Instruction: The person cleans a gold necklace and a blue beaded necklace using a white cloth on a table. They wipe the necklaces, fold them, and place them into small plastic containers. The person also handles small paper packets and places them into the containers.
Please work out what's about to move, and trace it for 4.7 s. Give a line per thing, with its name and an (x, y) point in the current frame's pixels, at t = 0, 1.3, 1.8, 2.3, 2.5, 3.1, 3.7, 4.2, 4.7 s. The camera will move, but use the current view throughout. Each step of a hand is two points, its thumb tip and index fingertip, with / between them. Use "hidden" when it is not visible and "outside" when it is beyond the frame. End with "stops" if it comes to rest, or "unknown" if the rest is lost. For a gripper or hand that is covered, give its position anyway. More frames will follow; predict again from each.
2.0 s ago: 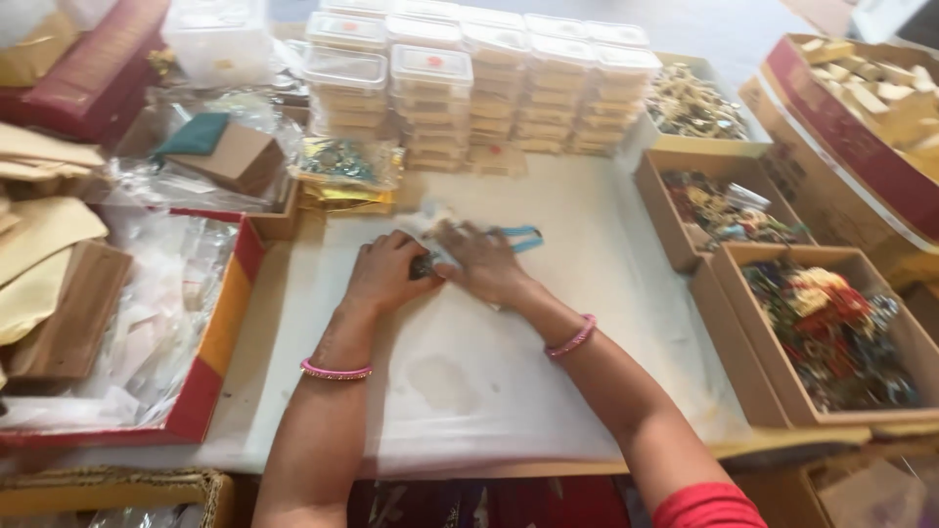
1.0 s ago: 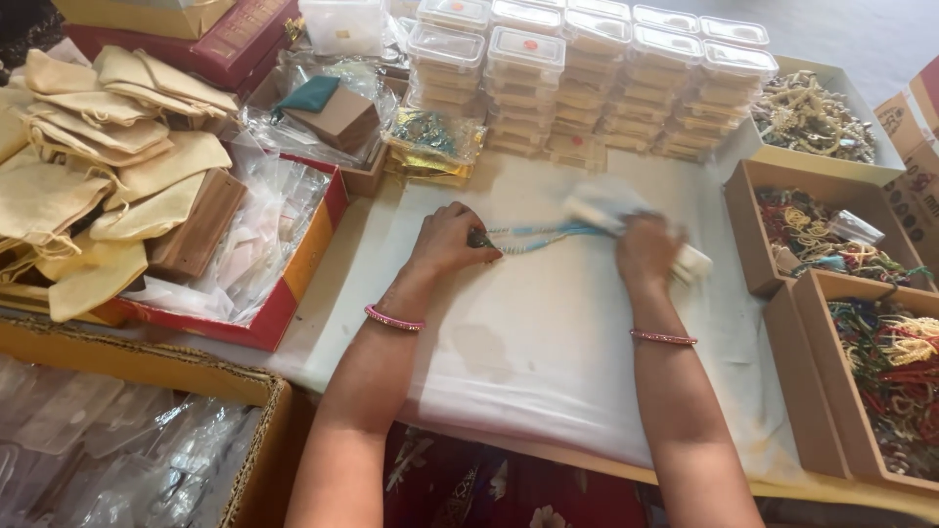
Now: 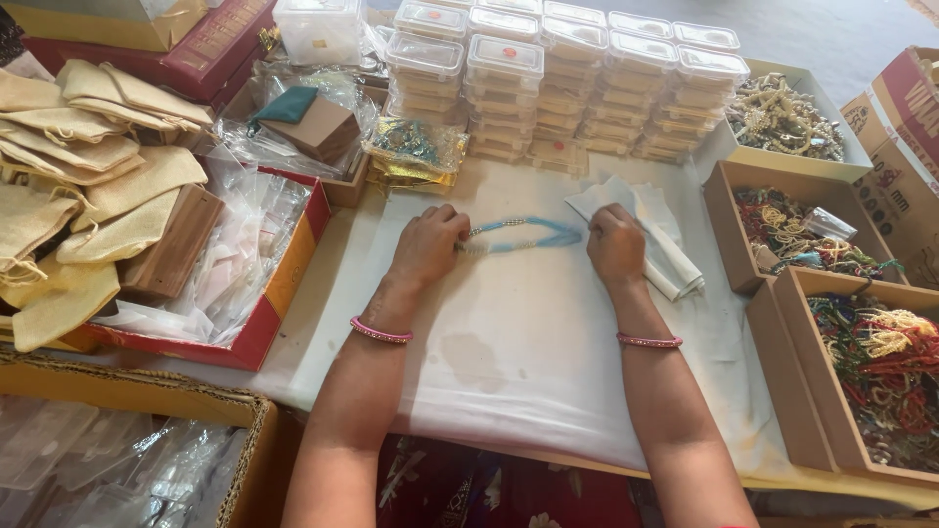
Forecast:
white cloth: (646, 232) (535, 192) (600, 215) (519, 223) (597, 216) (541, 221) (497, 229) (545, 208) (566, 213)
blue beaded necklace: (514, 235) (494, 249) (509, 242) (486, 250) (509, 240) (494, 243) (467, 252) (503, 245) (500, 244)
left hand: (455, 244)/(461, 237) (465, 277)/(458, 243) (468, 274)/(459, 242) stops
right hand: (596, 227)/(592, 226) (529, 239)/(531, 216) (553, 231)/(581, 207) (490, 269)/(500, 226) (551, 234)/(577, 206) (512, 255)/(523, 221) (476, 283)/(473, 242) (518, 242)/(526, 205) (539, 239)/(547, 215)

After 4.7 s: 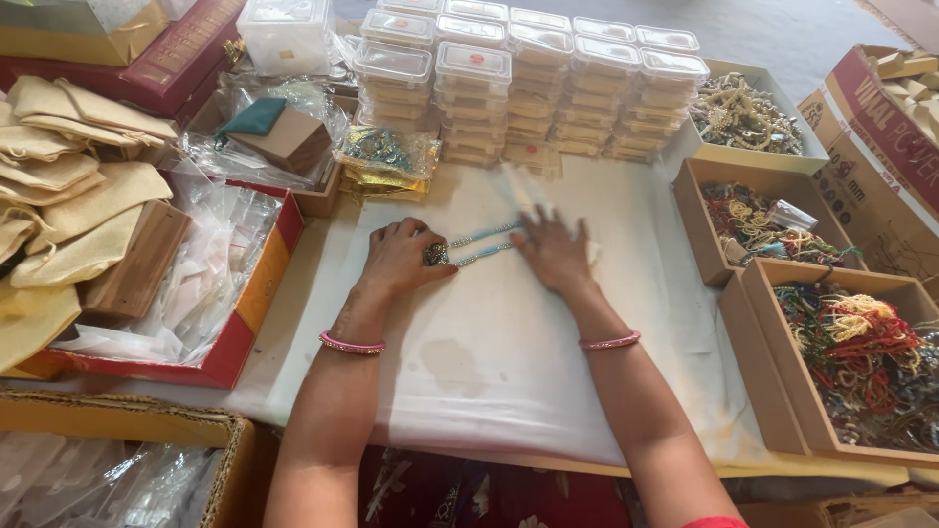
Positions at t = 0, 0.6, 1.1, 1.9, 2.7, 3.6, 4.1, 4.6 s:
white cloth: (540, 213) (608, 224) stops
blue beaded necklace: (477, 246) (467, 254) (468, 241) (472, 238) (474, 258) (458, 244) (472, 254) (457, 246)
left hand: (452, 275)/(441, 245) (463, 262)/(454, 246) (455, 230)/(464, 235) (455, 227)/(471, 224) (460, 258)/(465, 241) (458, 231)/(456, 227) (474, 256)/(473, 250) (453, 231)/(461, 232)
right hand: (515, 239)/(523, 215) (473, 261)/(468, 228) (484, 243)/(496, 236) (486, 249)/(498, 244) (473, 264)/(473, 253) (471, 263)/(462, 251) (476, 247)/(482, 237) (473, 255)/(481, 241)

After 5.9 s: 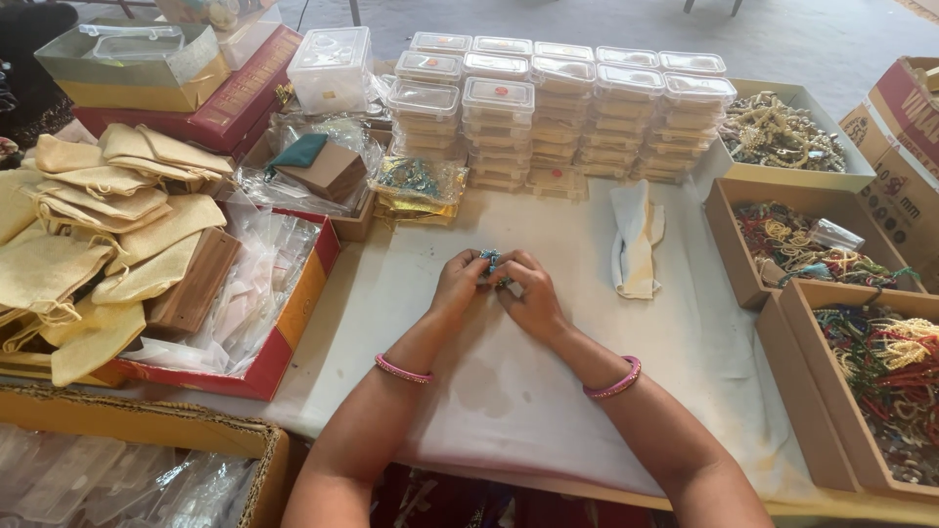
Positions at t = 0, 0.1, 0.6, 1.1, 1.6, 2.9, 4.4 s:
blue beaded necklace: (490, 265) (490, 263) (487, 260) (484, 263) (486, 270) (502, 282) (502, 296)
left hand: (484, 258)/(491, 264) (483, 258)/(488, 261) (479, 252)/(486, 254) (474, 259)/(472, 262) (479, 259)/(483, 256) (370, 197)/(354, 184) (283, 202)/(282, 201)
right hand: (502, 290)/(493, 278) (507, 283)/(497, 273) (486, 286)/(491, 263) (496, 281)/(485, 267) (493, 281)/(490, 259) (505, 288)/(498, 270) (508, 304)/(502, 283)

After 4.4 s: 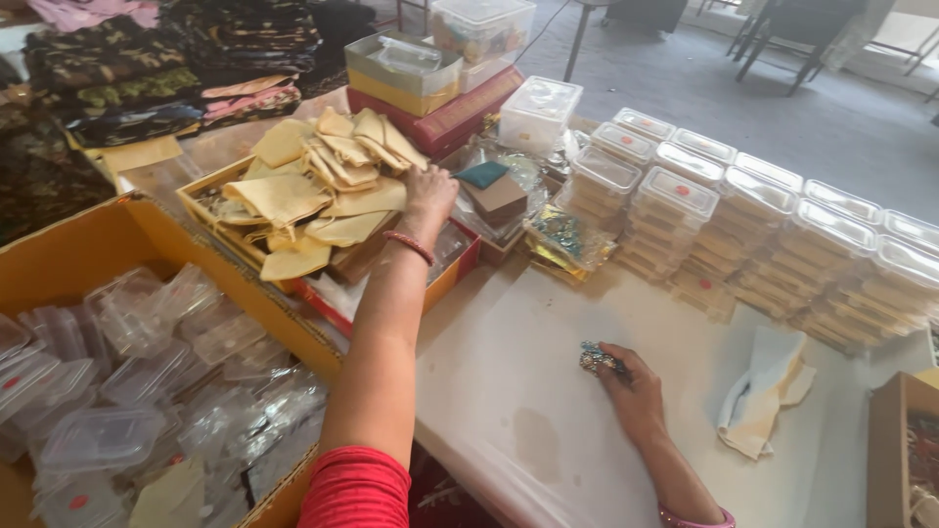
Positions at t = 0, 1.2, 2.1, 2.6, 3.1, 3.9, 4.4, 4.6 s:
blue beaded necklace: (599, 358) (599, 358) (606, 352) (621, 349) (629, 355) (630, 359) (636, 361) (638, 361)
small clear plastic bag: hidden (499, 184) (591, 255) (623, 319) (625, 346) (617, 351) (618, 359) (619, 360)
left hand: (449, 188)/(449, 186) (490, 170)/(495, 165) (591, 274)/(598, 227) (628, 326)/(631, 291) (632, 381)/(661, 318) (622, 386)/(636, 335) stops
right hand: (601, 367)/(604, 345) (598, 366)/(600, 345) (606, 361)/(612, 339) (644, 345)/(631, 338) (635, 347)/(633, 345) (628, 356)/(624, 351) stops

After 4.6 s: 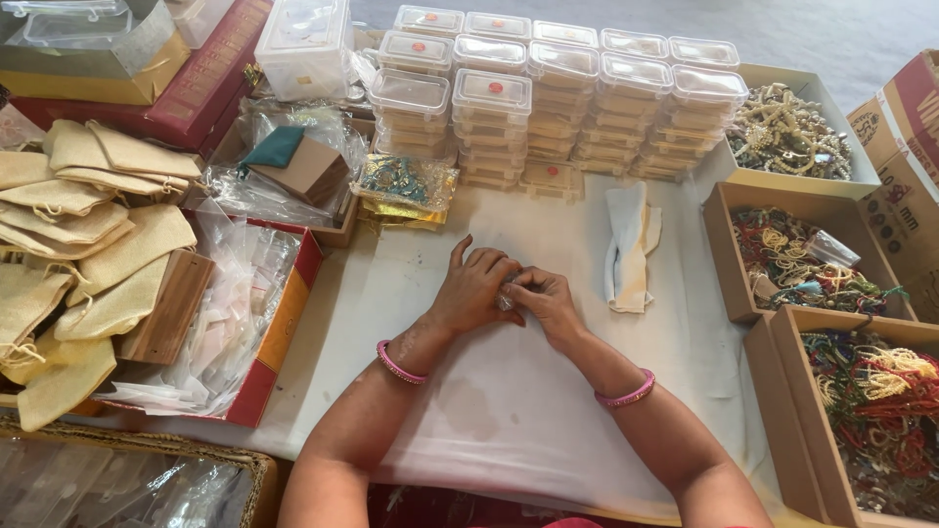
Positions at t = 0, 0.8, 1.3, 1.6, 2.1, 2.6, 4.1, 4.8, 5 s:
blue beaded necklace: (524, 288) (532, 286) (527, 259) (508, 276) (511, 277) (510, 284) (512, 275) (496, 277) (503, 277)
small clear plastic bag: (506, 298) (512, 292) (495, 271) (494, 275) (501, 280) stops
left hand: (523, 325)/(517, 269) (519, 304)/(517, 270) (497, 275)/(494, 250) (494, 277)/(493, 251) (505, 285)/(506, 259) (501, 286)/(508, 239) (511, 279)/(502, 261) (515, 288)/(501, 232) (521, 297)/(496, 222)
right hand: (508, 287)/(509, 290) (515, 288)/(516, 289) (532, 271)/(539, 252) (514, 289)/(522, 269) (511, 285)/(525, 269) (508, 291)/(514, 275) (516, 279)/(526, 266) (497, 295)/(498, 277) (510, 287)/(517, 273)

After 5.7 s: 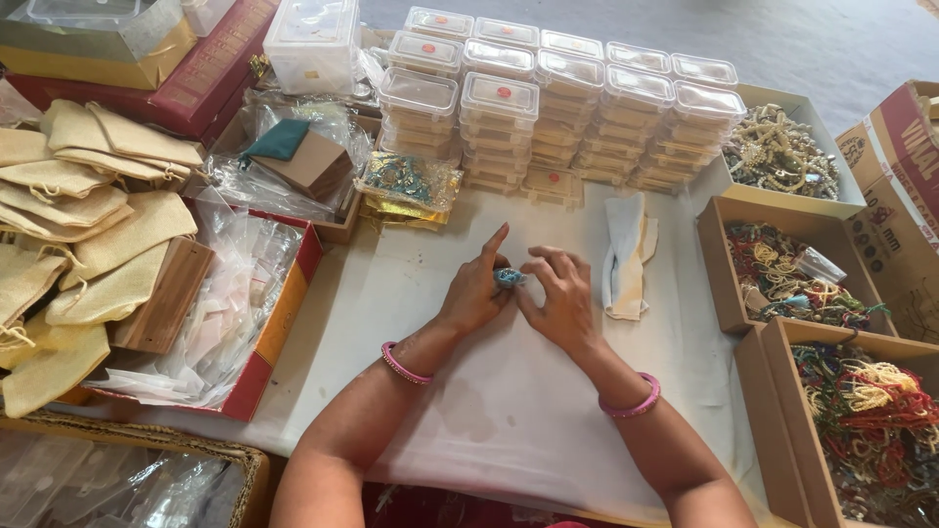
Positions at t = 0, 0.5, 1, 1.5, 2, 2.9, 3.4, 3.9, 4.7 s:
blue beaded necklace: (506, 277) (510, 271) (513, 274) (506, 276) (509, 278) (517, 280) (520, 283) (521, 286) (530, 261)
small clear plastic bag: (506, 279) (510, 271) (513, 274) (506, 276) (509, 278) (518, 276) (520, 280) (522, 282) (530, 261)
beige drawstring pouch: hidden hidden hidden hidden hidden (14, 209) (36, 192) (161, 138) (482, 231)
left hand: (510, 291)/(502, 224) (517, 294)/(503, 225) (530, 311)/(498, 221) (529, 307)/(499, 222) (526, 303)/(521, 258) (430, 250)/(426, 208) (41, 209)/(56, 207) (185, 147)/(170, 103) (492, 257)/(485, 255)
right hand: (523, 287)/(527, 266) (528, 283)/(528, 280) (519, 283)/(523, 278) (520, 288)/(520, 282) (517, 295)/(516, 290) (519, 271)/(525, 259) (522, 278)/(528, 270) (521, 280)/(530, 267) (539, 259)/(542, 249)

